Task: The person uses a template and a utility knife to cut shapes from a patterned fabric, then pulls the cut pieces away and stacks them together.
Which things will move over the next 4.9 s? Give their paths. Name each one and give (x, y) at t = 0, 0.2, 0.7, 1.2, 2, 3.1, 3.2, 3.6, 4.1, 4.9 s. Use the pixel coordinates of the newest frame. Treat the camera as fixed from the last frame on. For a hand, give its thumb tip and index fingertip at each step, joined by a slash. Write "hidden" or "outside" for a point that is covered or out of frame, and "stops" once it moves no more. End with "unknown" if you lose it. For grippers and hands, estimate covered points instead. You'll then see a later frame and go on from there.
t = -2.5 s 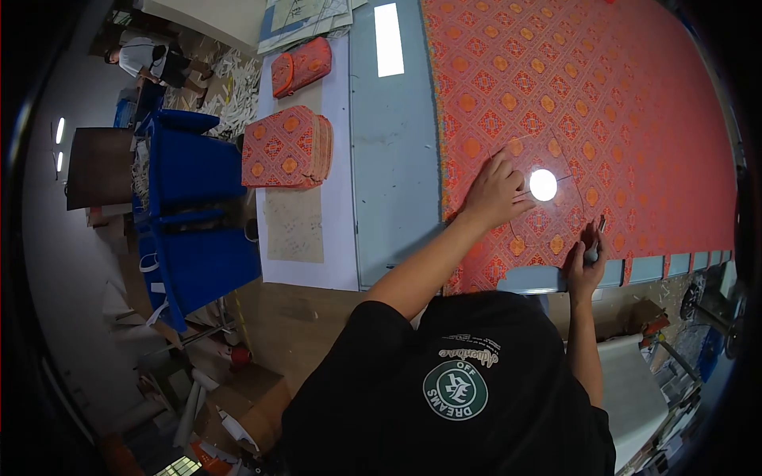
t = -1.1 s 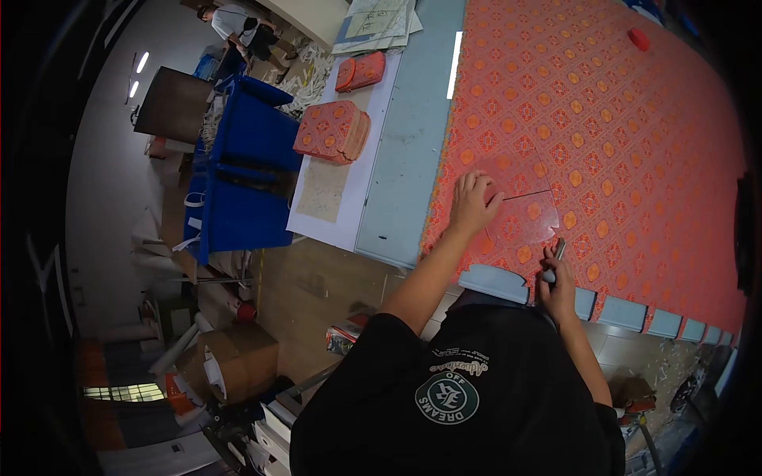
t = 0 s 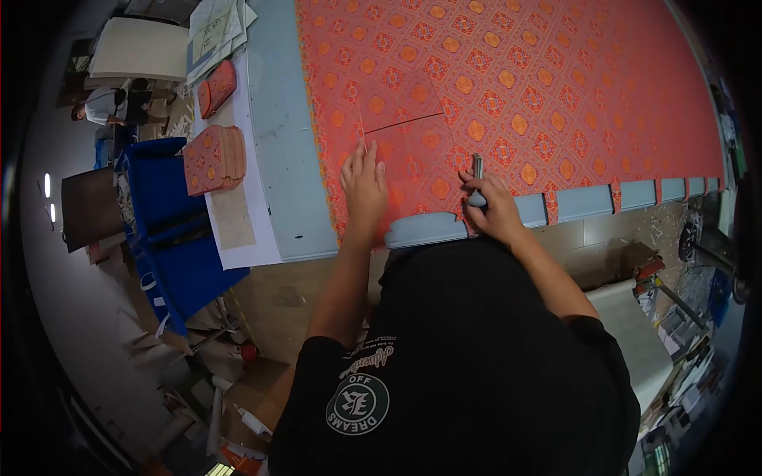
grey utility knife: (477, 182) (478, 179) (446, 147) stops
left hand: (382, 165)/(373, 144) (380, 162)/(370, 140) (396, 171)/(374, 142) stops
right hand: (470, 204)/(464, 177) (463, 198)/(468, 180) (428, 167)/(437, 148) stops

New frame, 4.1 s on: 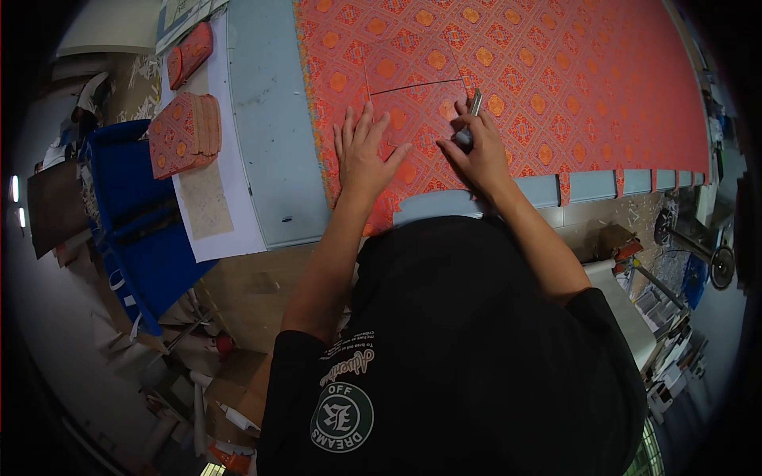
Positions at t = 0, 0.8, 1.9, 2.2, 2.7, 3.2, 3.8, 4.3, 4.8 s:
grey utility knife: (470, 119) (469, 119) (470, 118) (470, 119) (470, 118) (471, 119) (470, 119) (490, 119) (503, 140)
left hand: (408, 148)/(386, 115) (407, 147)/(386, 115) (409, 150)/(386, 118) (410, 149)/(387, 118) (410, 148)/(387, 117) (410, 148)/(387, 117) (410, 148)/(387, 118) (409, 148)/(387, 118) (427, 107)/(418, 83)
right hand: (445, 141)/(460, 121) (443, 142)/(457, 121) (446, 141)/(458, 119) (446, 142)/(458, 116) (446, 142)/(458, 123) (446, 141)/(459, 122) (446, 140)/(460, 119) (458, 134)/(474, 120) (496, 138)/(504, 128)

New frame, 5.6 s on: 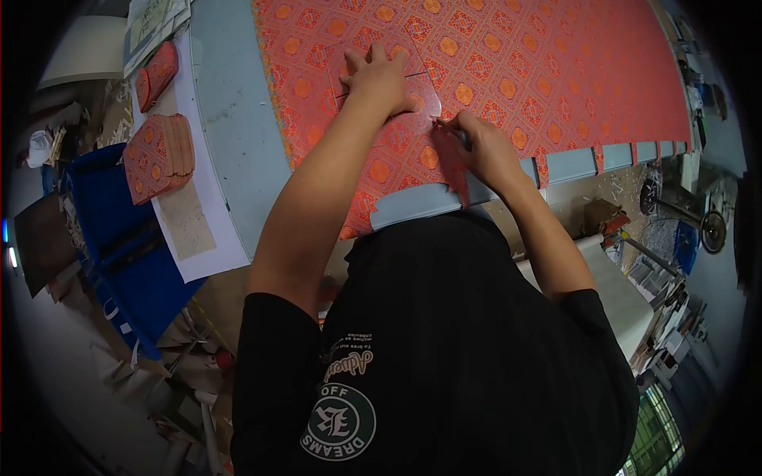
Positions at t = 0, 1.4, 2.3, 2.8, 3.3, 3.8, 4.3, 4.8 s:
grey utility knife: (456, 131) (462, 117) (458, 117) (461, 117) (465, 126) (458, 127) (456, 119) (429, 47)
left hand: (415, 107)/(401, 54) (408, 104)/(396, 48) (398, 102)/(394, 50) (398, 102)/(392, 50) (416, 101)/(396, 46) stops
right hand: (450, 138)/(458, 130) (464, 122)/(463, 114) (465, 119)/(466, 112) (461, 126)/(457, 116) (456, 125)/(467, 122) (449, 126)/(461, 125) (446, 120)/(462, 117) (419, 47)/(432, 43)

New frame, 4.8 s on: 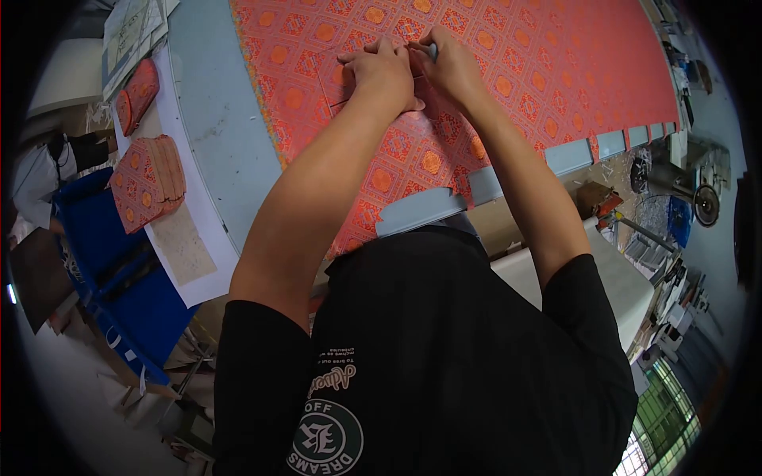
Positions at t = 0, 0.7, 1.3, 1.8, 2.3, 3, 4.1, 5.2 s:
grey utility knife: (424, 49) (417, 27) (362, 21) (323, 40) (417, 33) (454, 120) (443, 130) (388, 149)
left hand: (414, 103)/(392, 48) (409, 107)/(379, 51) (410, 107)/(376, 52) (409, 106)/(374, 53) (410, 110)/(370, 71) (399, 135)/(372, 70) (395, 132)/(373, 69) (358, 135)/(366, 76)
right hand: (414, 49)/(427, 45) (409, 29)/(416, 22) (367, 28)/(361, 19) (323, 48)/(317, 40) (414, 44)/(412, 35) (460, 123)/(456, 113) (452, 131)/(448, 121) (396, 156)/(388, 148)

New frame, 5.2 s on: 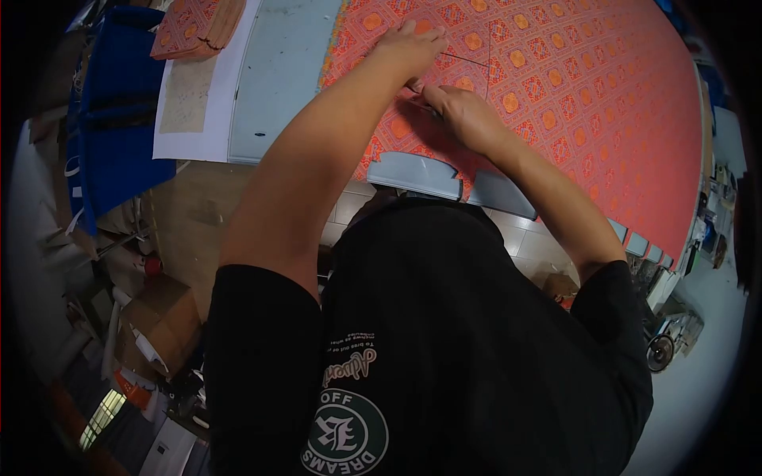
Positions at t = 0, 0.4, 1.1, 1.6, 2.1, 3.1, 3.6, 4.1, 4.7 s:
grey utility knife: (426, 101) (410, 100) (415, 84) (407, 83) (414, 71) (403, 72) (416, 84) (404, 95) (399, 95)
left hand: (405, 82)/(443, 42) (416, 72)/(445, 41) (395, 68)/(430, 37) (396, 70)/(425, 39) (385, 72)/(409, 43) (371, 92)/(384, 66) unknown
right hand: (429, 111)/(427, 100) (400, 103)/(411, 94) (414, 90)/(416, 77) (410, 88)/(406, 81) (415, 79)/(408, 69) (408, 80)/(403, 75) (411, 92)/(408, 80) (398, 102)/(404, 90) (393, 94)/(403, 90)

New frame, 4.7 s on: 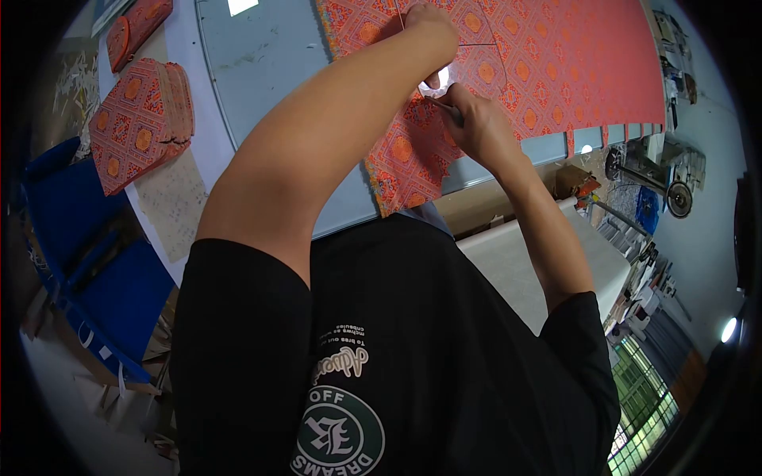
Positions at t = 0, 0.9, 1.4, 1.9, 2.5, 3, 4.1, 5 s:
clear plastic template with a black line: (457, 45) (457, 45) (457, 45) (456, 45) (455, 46) outside outside outside
grey utility knife: (448, 109) (431, 84) (418, 45) (405, 7) (424, 147) (525, 135) (568, 107) (568, 217)
stack of red patterned fabric cutouts: hidden hidden hidden hidden hidden (430, 68) (447, 55) (511, 72)
right hand: (440, 111)/(449, 103) (417, 82)/(432, 75) (404, 77)/(422, 53) (396, 10)/(408, 2) (413, 146)/(421, 131) (517, 137)/(523, 126) (562, 111)/(569, 100) (560, 214)/(566, 206)

